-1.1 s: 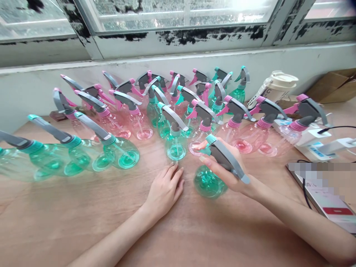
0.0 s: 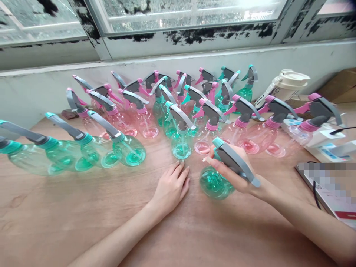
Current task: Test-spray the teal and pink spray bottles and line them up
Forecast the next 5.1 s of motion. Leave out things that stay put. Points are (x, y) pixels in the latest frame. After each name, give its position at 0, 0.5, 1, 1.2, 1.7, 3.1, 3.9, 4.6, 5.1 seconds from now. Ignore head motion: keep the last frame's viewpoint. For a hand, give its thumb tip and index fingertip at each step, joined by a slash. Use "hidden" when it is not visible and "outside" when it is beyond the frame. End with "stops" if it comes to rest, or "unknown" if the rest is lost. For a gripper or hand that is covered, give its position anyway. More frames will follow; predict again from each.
teal spray bottle: (221, 174) (221, 173) (221, 173) (221, 174) (221, 174) (221, 174) (221, 176) (217, 183) (170, 190)
left hand: (188, 178)/(190, 170) (188, 178)/(190, 169) (188, 178)/(190, 170) (188, 178)/(190, 170) (188, 178)/(190, 170) (187, 178)/(191, 170) (187, 178)/(190, 169) (213, 225)/(199, 173) (177, 200)/(168, 173)
right hand: (209, 162)/(212, 165) (209, 165)/(202, 146) (212, 165)/(201, 152) (211, 165)/(208, 164) (209, 166)/(202, 147) (207, 164)/(201, 151) (209, 162)/(206, 160) (205, 178)/(199, 156) (144, 200)/(150, 157)

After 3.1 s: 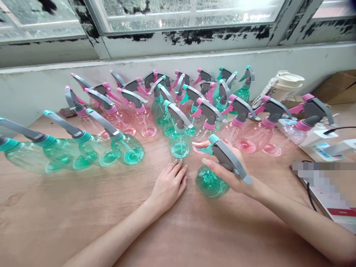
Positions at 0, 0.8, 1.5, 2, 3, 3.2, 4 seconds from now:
teal spray bottle: (217, 171) (216, 173) (212, 178) (168, 184) (152, 140) stops
teal spray bottle: (180, 136) (180, 136) (180, 136) (180, 136) (180, 136) (177, 143) (220, 209)
left hand: (185, 177)/(188, 168) (185, 177)/(187, 168) (209, 222)/(196, 171) (174, 198)/(165, 171) (160, 153)/(134, 135) (159, 164)/(138, 147) (227, 235)/(212, 182)
right hand: (204, 162)/(198, 149) (205, 160)/(203, 158) (201, 175)/(196, 154) (142, 197)/(147, 155) (170, 138)/(183, 128) (170, 142)/(185, 136) (206, 210)/(202, 172)

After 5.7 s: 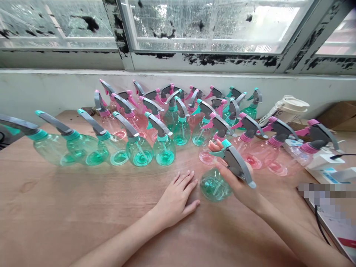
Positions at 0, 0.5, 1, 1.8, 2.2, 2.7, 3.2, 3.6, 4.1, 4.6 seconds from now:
teal spray bottle: (220, 176) (222, 180) (223, 180) (225, 182) stops
left hand: (198, 203)/(199, 183) (198, 202)/(199, 182) (198, 202)/(199, 181) (198, 199)/(199, 175) (198, 198)/(200, 176) (198, 199)/(198, 181) stops
right hand: (216, 164)/(212, 149) (215, 165)/(216, 166) (216, 169)/(211, 154) (219, 175)/(217, 173) (218, 177)/(212, 159) (217, 173)/(210, 157) (215, 172)/(217, 173) (215, 173)/(210, 159) (216, 173)/(211, 156) (214, 170)/(216, 171)

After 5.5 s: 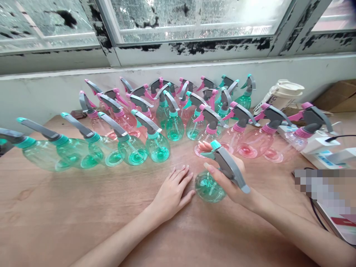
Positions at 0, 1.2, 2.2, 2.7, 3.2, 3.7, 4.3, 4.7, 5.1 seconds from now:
teal spray bottle: (215, 177) (200, 159) (181, 139) stops
pink spray bottle: (207, 134) (207, 134) (207, 134) (208, 152) (217, 180) (199, 180) (196, 156) (199, 155) (196, 158)
left hand: (194, 192)/(194, 175) (189, 199)/(189, 188) (187, 200)/(191, 190) (185, 199)/(190, 191) (181, 195)/(188, 190) (182, 195)/(188, 190) (181, 192)/(186, 178) stops
right hand: (206, 166)/(202, 150) (193, 175)/(208, 161) (205, 142)/(219, 130) (206, 158)/(221, 150) (220, 178)/(220, 143) (201, 163)/(197, 154) (195, 155)/(189, 147) (199, 151)/(201, 156) (200, 154)/(194, 146)

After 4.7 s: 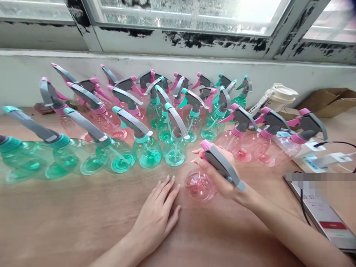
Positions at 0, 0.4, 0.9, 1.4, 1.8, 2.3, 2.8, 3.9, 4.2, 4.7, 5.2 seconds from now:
pink spray bottle: (206, 176) (201, 183) (208, 195) (214, 205) (206, 216) (208, 208) (213, 210) (209, 202) (208, 201) (208, 199) (208, 198)
right hand: (198, 162)/(201, 168) (200, 166)/(193, 155) (199, 167)/(191, 149) (201, 174)/(203, 180) (195, 184)/(189, 158) (196, 184)/(189, 176) (198, 186)/(193, 183) (195, 184)/(199, 187) (196, 187)/(189, 173) (196, 188)/(192, 155) (197, 184)/(198, 182)

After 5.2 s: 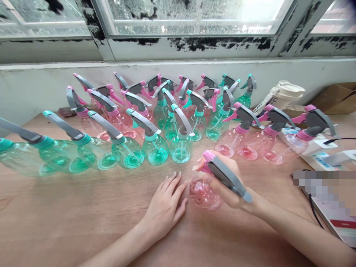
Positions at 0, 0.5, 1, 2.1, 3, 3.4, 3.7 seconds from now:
pink spray bottle: (210, 184) (211, 184) (208, 182) (208, 143) (207, 139) stops
pink spray bottle: (235, 134) (235, 134) (235, 134) (235, 134) (234, 136) (240, 149) (244, 192)
right hand: (201, 174)/(202, 173) (200, 177)/(194, 163) (194, 188)/(193, 160) (198, 148)/(213, 138) (230, 137)/(246, 129) (230, 149)/(243, 146) (250, 191)/(259, 166)

